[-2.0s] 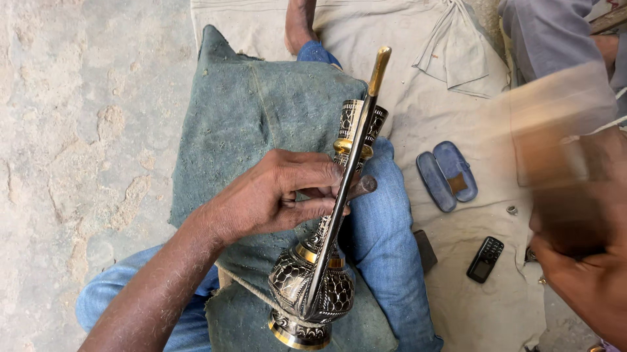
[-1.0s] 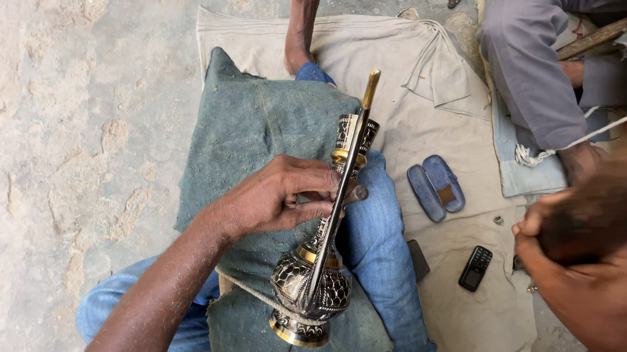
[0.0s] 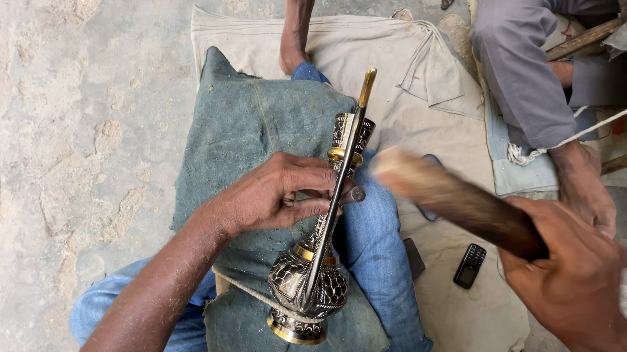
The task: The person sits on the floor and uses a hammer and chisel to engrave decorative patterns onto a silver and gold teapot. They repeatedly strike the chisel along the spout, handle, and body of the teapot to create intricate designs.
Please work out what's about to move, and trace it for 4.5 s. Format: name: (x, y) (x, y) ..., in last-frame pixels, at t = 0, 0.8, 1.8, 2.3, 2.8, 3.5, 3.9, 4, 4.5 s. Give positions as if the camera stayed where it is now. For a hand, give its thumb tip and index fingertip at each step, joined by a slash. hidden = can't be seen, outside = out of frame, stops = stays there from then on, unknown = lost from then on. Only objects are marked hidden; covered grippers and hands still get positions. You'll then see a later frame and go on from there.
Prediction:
flat wooden mallet stick: (458, 203) (486, 170) (453, 184) (493, 208) (553, 155) (477, 212) (467, 221) (486, 202) (466, 192)
small metal chisel: (350, 197) (357, 183) (342, 191) (354, 181) (359, 183) (313, 151) (336, 182) (340, 179) (355, 178)
left hand: (332, 211)/(347, 193) (341, 211)/(353, 177) (332, 209)/(345, 190) (348, 210)/(341, 190) (350, 214)/(350, 187) (312, 189)/(317, 171) (336, 208)/(336, 193) (342, 209)/(340, 191) (349, 210)/(345, 188)
right hand: (511, 239)/(515, 216) (500, 219)/(499, 188) (497, 220)/(504, 199) (457, 250)/(465, 220) (495, 214)/(502, 190) (454, 240)/(463, 211) (436, 264)/(440, 224) (447, 262)/(458, 220) (488, 235)/(492, 184)

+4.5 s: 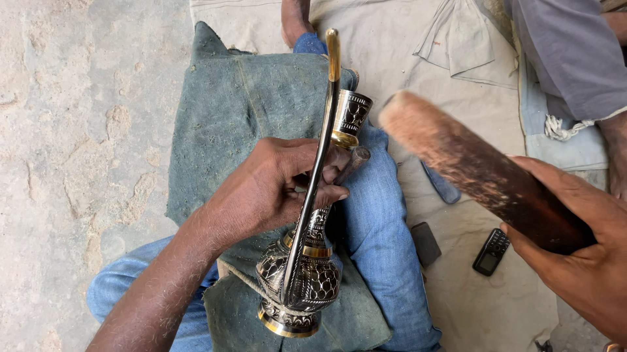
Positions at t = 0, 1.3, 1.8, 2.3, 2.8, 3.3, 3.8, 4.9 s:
engraved silver and gold teapot: (312, 239) (315, 232) (336, 266) (229, 289) (240, 231) (241, 229) (239, 230) (229, 227)
flat wooden mallet stick: (485, 176) (420, 235) (416, 214) (305, 202) (370, 199) (364, 207) (362, 214) (362, 217)
small metal chisel: (352, 163) (291, 230) outside (313, 314) (324, 207) (331, 215) (318, 230) (197, 211)
thin rope loop: (249, 283) (249, 283) (249, 283) (249, 283) (249, 283) (249, 283) (249, 283) (268, 285)
left hand: (344, 199)/(340, 175) (326, 234)/(328, 217) outside/(372, 329) (313, 306)/(285, 274) (326, 215)/(301, 191) (328, 225)/(296, 184) (317, 239)/(292, 188) (207, 201)/(219, 206)
right hand: (509, 226)/(517, 167) (395, 263)/(396, 220) (383, 291)/(380, 238) (325, 227)/(309, 216) (345, 231)/(342, 195) (345, 239)/(343, 204) (341, 247)/(335, 219) (334, 250)/(334, 210)

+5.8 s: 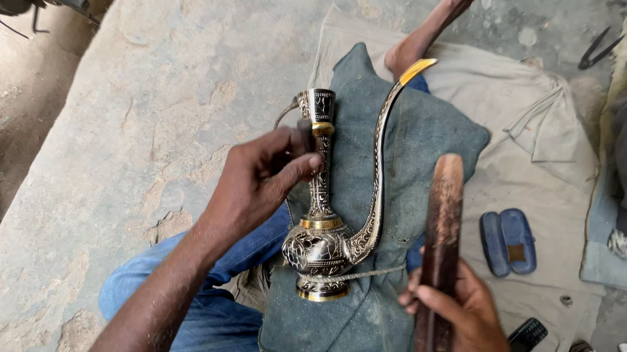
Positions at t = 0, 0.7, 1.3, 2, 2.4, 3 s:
engraved silver and gold teapot: (320, 213) (320, 213) (332, 212) (386, 218) (392, 272) (462, 259)
flat wooden mallet stick: (440, 259) (445, 253) (428, 268) (435, 299) stops
small metal chisel: (306, 137) (306, 137) (294, 198) (381, 199) (392, 279) (427, 197)
left hand: (312, 167)/(315, 153) (310, 171)/(308, 157) (319, 192)/(310, 178) (418, 196)/(382, 175) (433, 273)/(407, 230) (488, 199)/(451, 194)
right hand: (423, 289)/(421, 253) (426, 288)/(430, 246) (432, 286)/(441, 264) (439, 274)/(435, 260) (413, 326)/(424, 317) (561, 309)/(550, 294)

